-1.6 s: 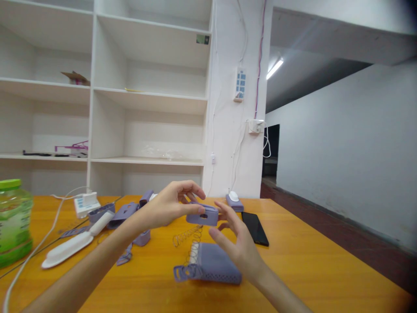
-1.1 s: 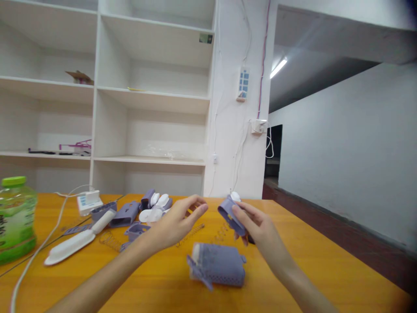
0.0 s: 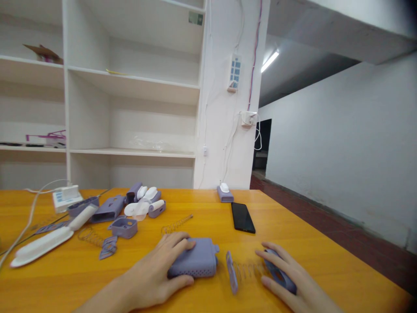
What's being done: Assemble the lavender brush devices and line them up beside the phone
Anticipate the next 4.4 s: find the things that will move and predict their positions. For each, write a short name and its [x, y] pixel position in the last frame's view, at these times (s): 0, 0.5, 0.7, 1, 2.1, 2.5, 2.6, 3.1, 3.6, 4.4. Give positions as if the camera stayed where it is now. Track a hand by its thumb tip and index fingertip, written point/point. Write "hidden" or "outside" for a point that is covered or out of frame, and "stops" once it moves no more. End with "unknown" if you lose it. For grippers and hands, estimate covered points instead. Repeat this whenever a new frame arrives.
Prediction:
lavender end cap: [279, 271] [276, 273] [273, 272] [274, 272] [262, 279] [244, 281] [240, 281] [229, 287] stops
lavender perforated device body: [194, 258] [201, 274] [202, 275] [202, 275] [207, 278] [205, 281] [203, 282] [194, 276] [192, 278] [188, 273]
spring with lavender pusher plate: [244, 271] [242, 273] [242, 273] [242, 271] [239, 279] [231, 276] hidden hidden hidden hidden
left hand: [188, 282]/[196, 246] [191, 307]/[203, 258] [190, 309]/[203, 260] [191, 309]/[204, 261] outside/[218, 254] outside/[216, 257] outside/[215, 259] [198, 300]/[211, 271] [211, 305]/[216, 268] outside/[230, 272]
right hand: [265, 278]/[258, 254] [261, 280]/[255, 258] [259, 276]/[255, 265] [260, 275]/[258, 272] [250, 286]/[245, 279] [232, 298]/[231, 253] [230, 310]/[229, 250] outside/[220, 258] outside/[220, 261] outside/[221, 263]

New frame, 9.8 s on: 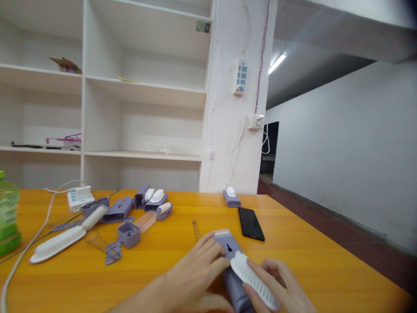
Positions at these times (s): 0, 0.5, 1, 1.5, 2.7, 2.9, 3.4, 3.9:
lavender perforated device body: [233, 270] [236, 273] [236, 283] [236, 285] [239, 288] [241, 289] [244, 298] [242, 301]
white oval brush head: hidden [256, 278] [252, 275] [249, 272] [251, 273] [254, 274] [253, 269] [249, 271]
left hand: outside/[237, 268] [235, 309]/[236, 238] outside/[228, 259] outside/[228, 261] outside/[228, 263] outside/[227, 267] outside/[224, 274] outside/[225, 274]

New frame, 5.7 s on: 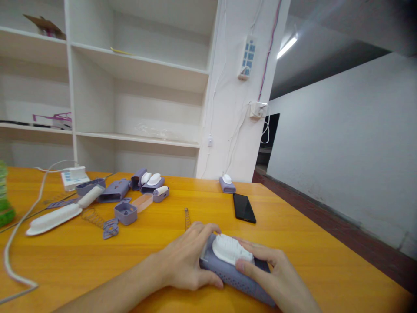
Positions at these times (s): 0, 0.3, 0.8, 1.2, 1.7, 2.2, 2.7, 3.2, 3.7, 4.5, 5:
lavender perforated device body: [233, 270] [234, 268] [219, 233] [214, 186] [215, 182] stops
long wire spring: [187, 218] [187, 218] [171, 220] [165, 222] [166, 222] [169, 230] [185, 216] [186, 216] [188, 208] [182, 207] [184, 204]
white oval brush head: [232, 250] [231, 250] [222, 221] [215, 181] [216, 177] stops
left hand: [222, 294]/[221, 237] [222, 294]/[222, 236] [180, 238]/[184, 229] [171, 238]/[178, 232] [172, 233]/[177, 218] [167, 216]/[168, 209] [142, 197]/[137, 196] [108, 193]/[115, 187] [123, 191]/[129, 189] [134, 194]/[138, 186] [144, 182]/[144, 186]
right hand: [235, 260]/[231, 241] [234, 259]/[231, 239] [213, 251]/[210, 223] [211, 192]/[213, 182] [212, 194]/[210, 186] [179, 235]/[163, 228] [193, 215]/[187, 215] [182, 228]/[176, 216] [187, 223]/[176, 216] [187, 220]/[179, 219] [190, 219]/[181, 217]

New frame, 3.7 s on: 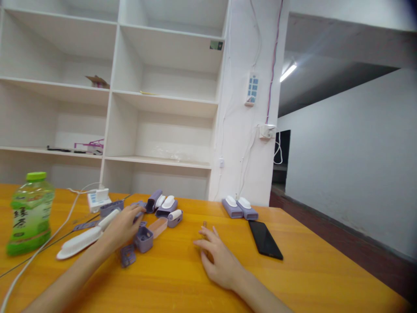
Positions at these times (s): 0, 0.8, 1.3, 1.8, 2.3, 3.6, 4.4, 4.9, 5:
long wire spring: [205, 237] [199, 236] [200, 232] [212, 239] [215, 229] [221, 219] stops
lavender device body with white brush: [167, 207] [167, 207] [169, 203] [184, 224] [210, 261] [227, 271] [224, 281] [219, 283] [217, 283]
small white roller: [175, 215] [175, 215] [175, 215] [175, 215] [175, 215] [188, 250] [188, 254] [186, 249] [187, 250]
left hand: [143, 216]/[148, 213] [152, 218]/[155, 211] [160, 206]/[161, 210] unknown
right hand: [204, 255]/[193, 246] [204, 251]/[195, 249] [207, 250]/[198, 246] [214, 244]/[207, 247] [225, 234]/[217, 233] [235, 297]/[226, 241] [232, 274]/[219, 248] [211, 296]/[223, 262] outside/[215, 254]

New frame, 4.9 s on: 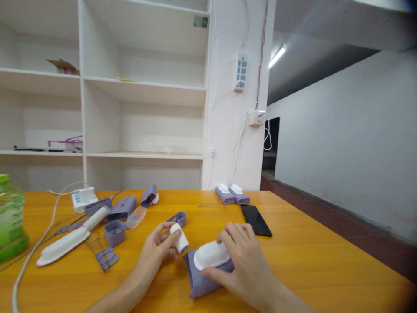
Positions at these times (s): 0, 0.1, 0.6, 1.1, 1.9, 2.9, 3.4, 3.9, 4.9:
lavender device body with white brush: [212, 266] [210, 267] [214, 255] [211, 256] [211, 257] [212, 262] [210, 262] [209, 262] [214, 264]
small white roller: [179, 238] [180, 240] [187, 252] [187, 255] [188, 258] [187, 265] [188, 264] [189, 265] [190, 269]
left hand: [182, 229]/[180, 229] [183, 230]/[180, 230] [190, 242]/[190, 238] [192, 245]/[194, 241] [193, 246]/[198, 249] [199, 262]/[188, 260] [197, 256]/[185, 260] [195, 253]/[187, 264] [195, 253]/[183, 266]
right hand: [203, 280]/[215, 247] [203, 303]/[206, 240] [207, 285]/[211, 245] [202, 285]/[208, 245] [202, 286]/[208, 245] [204, 295]/[210, 247] [202, 291]/[209, 250] [201, 294]/[208, 249] [209, 302]/[213, 251]

